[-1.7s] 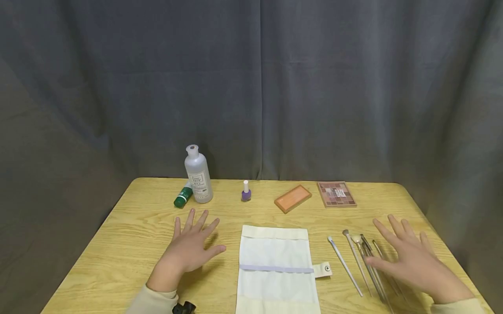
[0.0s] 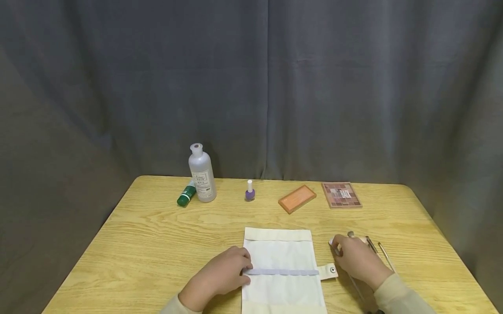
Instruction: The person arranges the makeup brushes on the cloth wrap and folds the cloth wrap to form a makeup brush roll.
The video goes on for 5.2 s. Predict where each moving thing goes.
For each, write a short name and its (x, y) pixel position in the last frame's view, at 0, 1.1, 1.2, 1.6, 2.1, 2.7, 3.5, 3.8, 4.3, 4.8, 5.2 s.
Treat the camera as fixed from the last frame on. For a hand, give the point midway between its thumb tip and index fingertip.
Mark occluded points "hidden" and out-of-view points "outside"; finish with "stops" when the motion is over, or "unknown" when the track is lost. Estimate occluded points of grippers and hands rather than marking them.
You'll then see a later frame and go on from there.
white and lavender makeup brush: (348, 271) (276, 230) (270, 229) (255, 239) (254, 252) (252, 269) (250, 279) hidden hidden hidden hidden
pale-handled makeup brush with grey bristles: (351, 235) (351, 235) (351, 235) (351, 235) (351, 235) (351, 235) (351, 235) (351, 235) (351, 235) (351, 235) (370, 268)
left hand: (252, 270) (252, 269) (251, 270) (251, 269) (255, 270) (258, 272) (260, 273) (263, 273) (264, 272) (270, 271) (271, 273)
right hand: (330, 247) (281, 201) (274, 202) (260, 213) (256, 227) (254, 242) (253, 250) (272, 241) (328, 237) (351, 246) (351, 246)

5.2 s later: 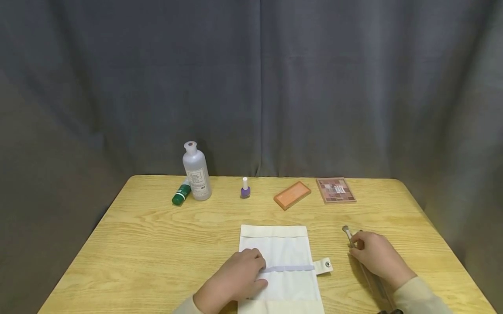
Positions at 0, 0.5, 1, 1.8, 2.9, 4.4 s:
pale-handled makeup brush with grey bristles: (357, 256) (352, 252) (346, 248) (304, 221) (269, 237) (265, 270)
right hand: (345, 242) (343, 246) (339, 217) (306, 197) (270, 215) (265, 247)

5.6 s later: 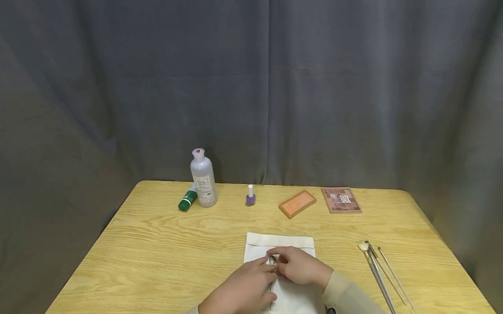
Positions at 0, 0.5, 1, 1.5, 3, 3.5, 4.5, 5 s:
pale-handled makeup brush with grey bristles: (270, 286) (271, 260) stops
fan makeup brush with cream bristles: (376, 278) (376, 278) hidden hidden (363, 274) (334, 244) (288, 239) (287, 240)
left hand: (277, 283) (283, 286) (287, 286) (287, 289) (289, 288) (287, 287) (282, 291) (283, 286)
right hand: (270, 254) (286, 249) (331, 239) (347, 248) (347, 242) (332, 214) (289, 210) (288, 211)

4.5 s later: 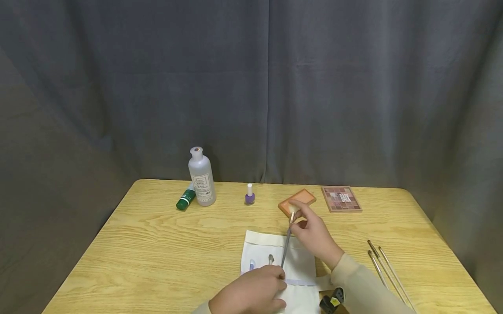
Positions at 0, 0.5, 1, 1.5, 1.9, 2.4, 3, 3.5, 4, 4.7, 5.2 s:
fan makeup brush with cream bristles: (288, 239) (287, 240) (285, 242) (284, 244) (284, 252) (284, 258) (284, 276) (285, 288) (285, 290) (282, 262) (282, 262)
right hand: (288, 210) (288, 211) (285, 212) (283, 214) (281, 220) (281, 227) (280, 246) (283, 257) (280, 258) (305, 248) (333, 247)

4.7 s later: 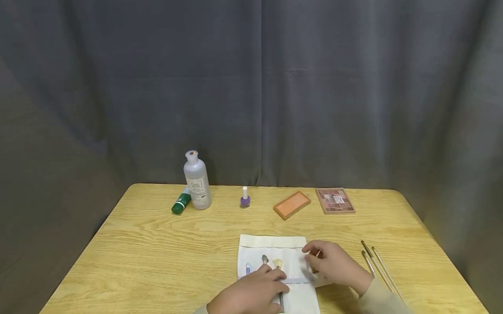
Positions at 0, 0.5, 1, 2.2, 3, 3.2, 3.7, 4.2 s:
silver makeup brush with small dark bristles: (373, 272) hidden hidden (370, 274) (346, 247) (335, 243) (303, 245) (296, 249)
right hand: (300, 249) (327, 248) (353, 249) (352, 252) (340, 224) (333, 220) (304, 218) (292, 220)

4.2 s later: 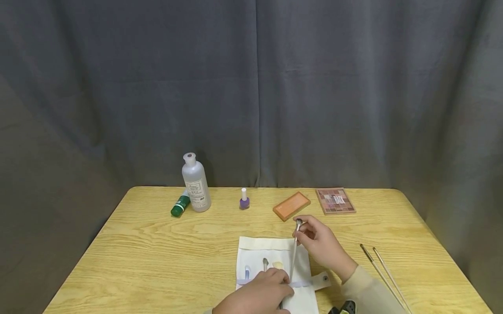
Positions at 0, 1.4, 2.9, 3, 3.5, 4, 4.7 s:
silver makeup brush with small dark bristles: (295, 251) (289, 273) (293, 287) stops
right hand: (291, 222) (283, 245) (325, 240) (335, 239) (366, 243) (363, 249) (353, 243)

